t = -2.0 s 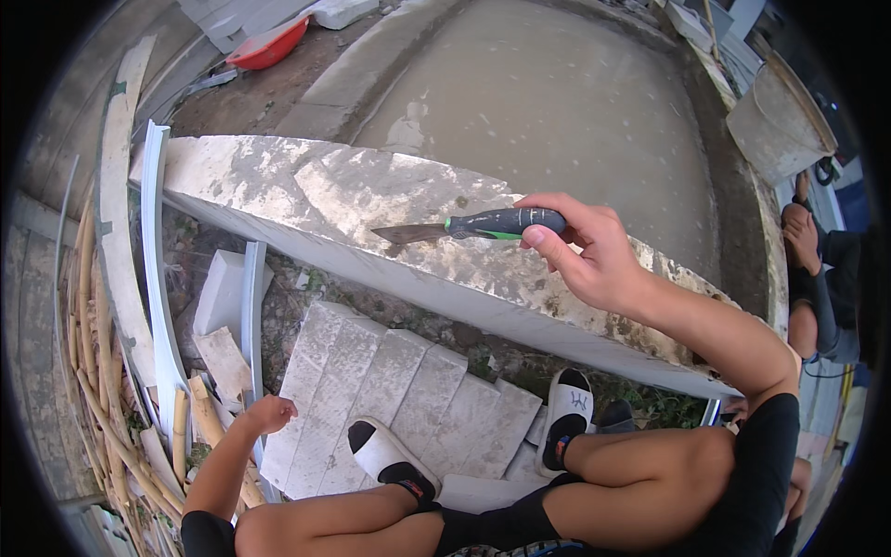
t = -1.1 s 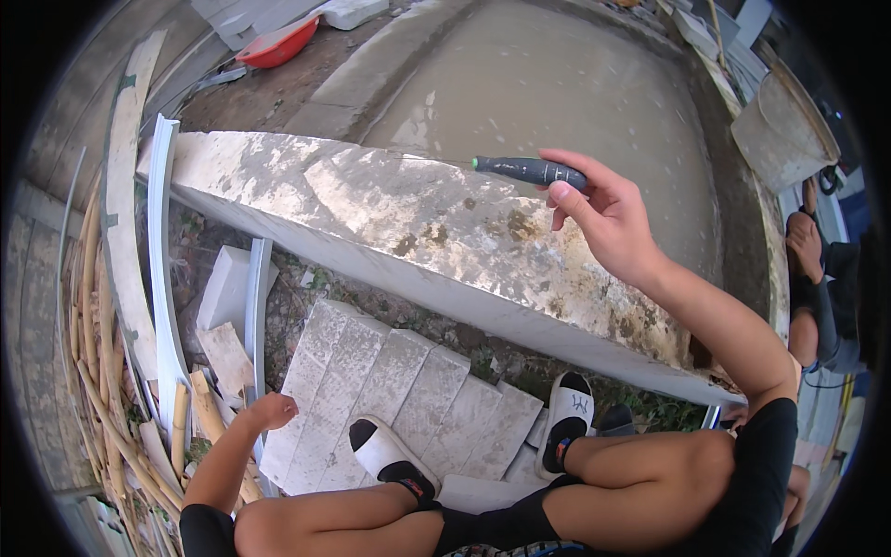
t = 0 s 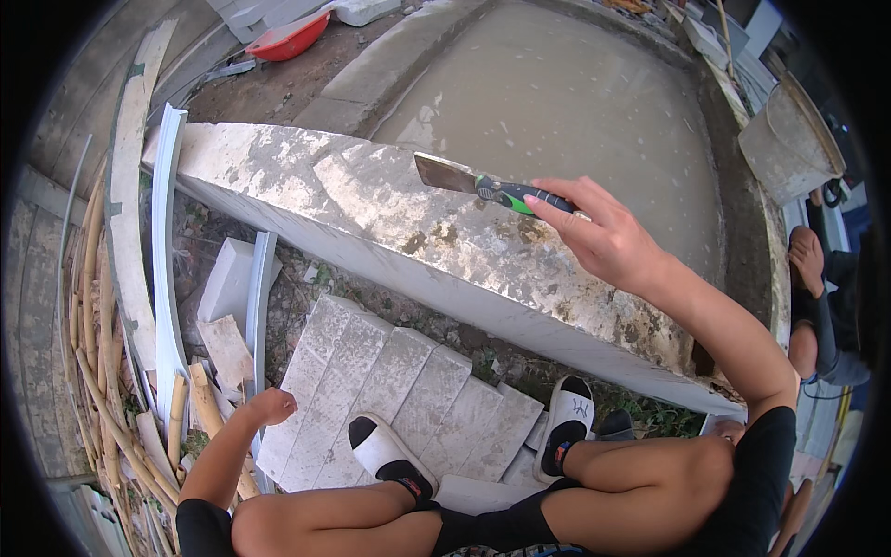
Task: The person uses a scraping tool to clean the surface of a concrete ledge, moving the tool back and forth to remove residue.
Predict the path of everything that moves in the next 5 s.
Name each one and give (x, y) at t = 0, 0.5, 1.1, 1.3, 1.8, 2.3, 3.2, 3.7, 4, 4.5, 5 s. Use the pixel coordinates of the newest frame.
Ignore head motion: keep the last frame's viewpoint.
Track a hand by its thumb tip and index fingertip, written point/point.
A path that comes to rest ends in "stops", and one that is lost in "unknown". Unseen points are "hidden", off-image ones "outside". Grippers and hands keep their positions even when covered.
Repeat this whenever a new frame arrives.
scraper with black and green handle: (493, 188) (494, 189) (498, 169) (527, 139) (636, 188) (645, 225) (629, 192) (574, 163) (534, 163) (486, 171) (488, 176)
right hand: (566, 227)/(528, 198) (566, 227)/(529, 201) (568, 208)/(542, 171) (592, 181)/(583, 138) (645, 182)/(651, 183) (646, 215)/(656, 216) (639, 204)/(655, 200) (601, 180)/(612, 173) (573, 182)/(577, 178) (521, 192)/(528, 178) (523, 193)/(532, 182)

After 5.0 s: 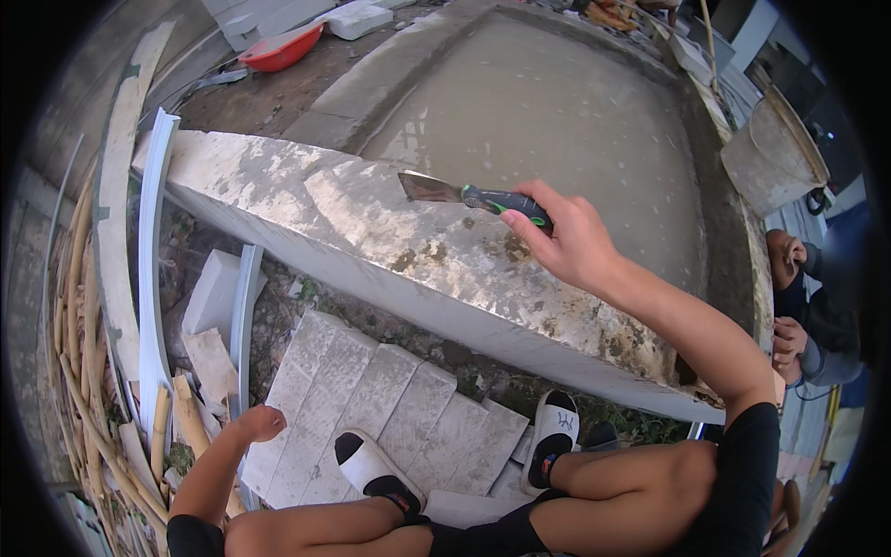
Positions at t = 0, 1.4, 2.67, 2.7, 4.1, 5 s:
scraper with black and green handle: (476, 196) (473, 199) (517, 215) (517, 216) (530, 213) (537, 222)
right hand: (510, 214)/(518, 202) (512, 222)/(513, 205) (550, 234)/(557, 226) (551, 234)/(558, 227) (563, 243)/(567, 235) (575, 251)/(570, 221)

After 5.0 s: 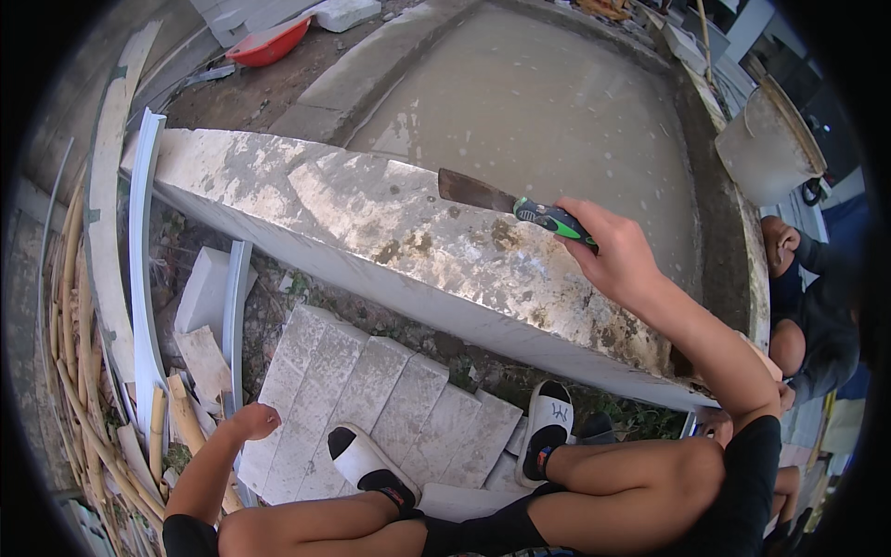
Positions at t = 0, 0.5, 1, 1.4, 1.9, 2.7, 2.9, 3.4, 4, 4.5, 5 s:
scraper with black and green handle: (526, 209) (562, 165) (638, 257) (638, 251) (656, 194) (718, 308) (708, 317) (699, 339) (696, 348) (695, 352) (693, 356)
right hand: (567, 238)/(560, 208) (587, 208)/(596, 197) (643, 257)/(655, 254) (639, 259)/(649, 252) (669, 213)/(673, 214) (771, 316)/(762, 294) (752, 317)/(754, 301) (790, 344)/(751, 329) (782, 355)/(747, 357) (785, 360)/(748, 363) (785, 365)/(751, 366)

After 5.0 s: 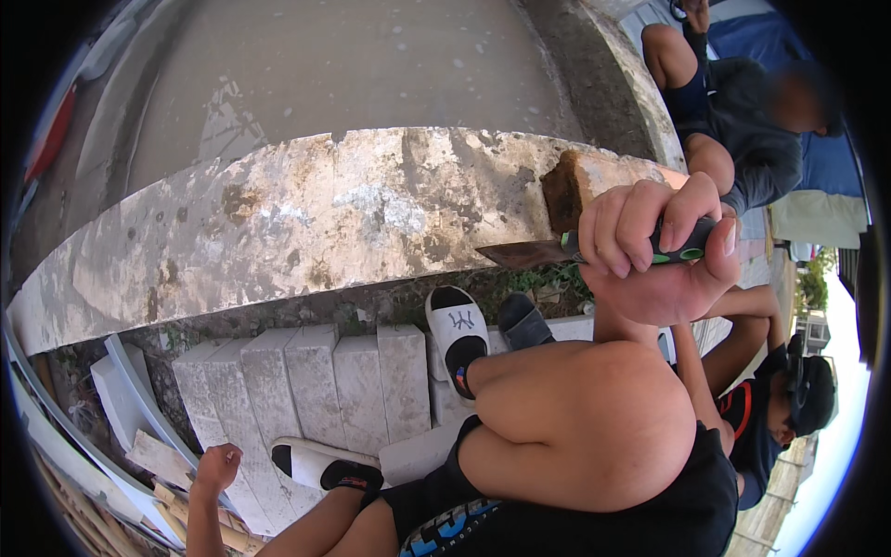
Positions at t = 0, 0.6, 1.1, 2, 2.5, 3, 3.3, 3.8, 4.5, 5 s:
scraper with black and green handle: (572, 244) (571, 239) (566, 236) (564, 235) (554, 215) (516, 205) (537, 214) (547, 192) (536, 197) (548, 199)
right hand: (749, 225)/(687, 238) (743, 230)/(676, 243) (734, 227)/(670, 235) (735, 232)/(666, 238) (730, 212)/(660, 215) (671, 115)/(592, 157) (710, 195)/(632, 202) (687, 137)/(633, 153) (685, 139)/(626, 157) (691, 154)/(638, 165)

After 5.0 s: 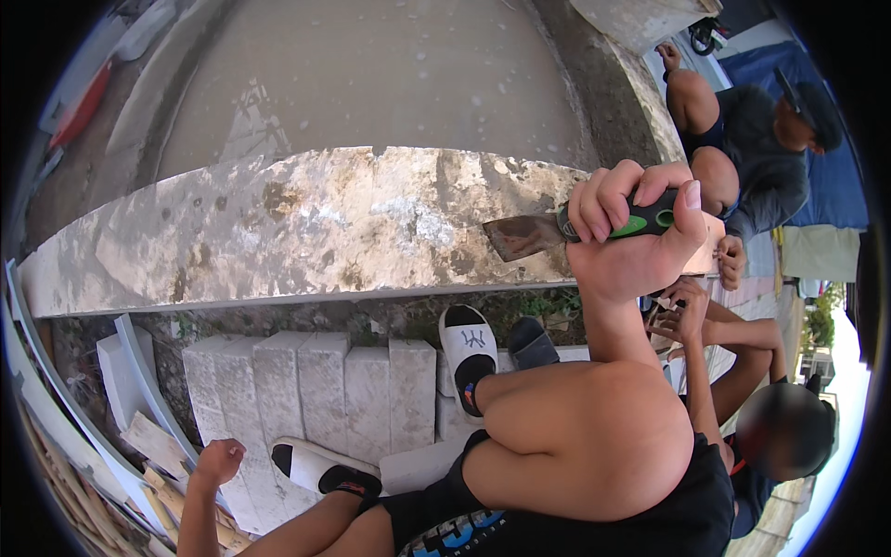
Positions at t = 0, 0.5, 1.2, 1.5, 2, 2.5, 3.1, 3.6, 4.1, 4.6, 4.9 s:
scraper with black and green handle: (568, 223) (542, 205) (565, 218) (558, 214) (555, 212) (553, 207) (549, 198) (545, 194) (557, 199) (563, 203) (555, 202)
right hand: (695, 187)/(648, 196) (633, 111)/(592, 147) (688, 172)/(642, 188) (675, 164)/(632, 181) (661, 153)/(620, 177) (659, 141)/(620, 165) (649, 115)/(607, 146) (637, 106)/(597, 136) (659, 123)/(619, 148) (675, 139)/(630, 159) (667, 130)/(620, 154)

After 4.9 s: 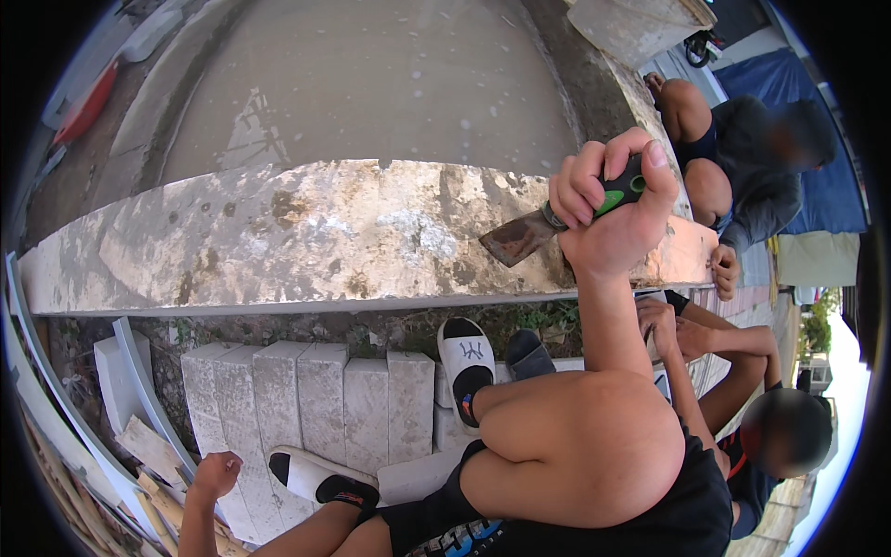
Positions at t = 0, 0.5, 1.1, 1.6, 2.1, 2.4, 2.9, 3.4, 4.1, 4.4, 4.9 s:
scraper with black and green handle: (554, 214) (561, 212) (563, 226) (546, 211) (564, 219) (567, 222) (549, 216) (539, 220) (537, 239) (554, 234) (535, 233)
right hand: (660, 144)/(616, 168) (664, 143)/(622, 164) (683, 178)/(637, 197) (640, 134)/(602, 159) (670, 159)/(628, 178) (676, 169)/(634, 187) (647, 145)/(610, 168) (632, 143)/(592, 171) (631, 184)/(585, 204) (678, 190)/(627, 206) (625, 160)/(584, 193)

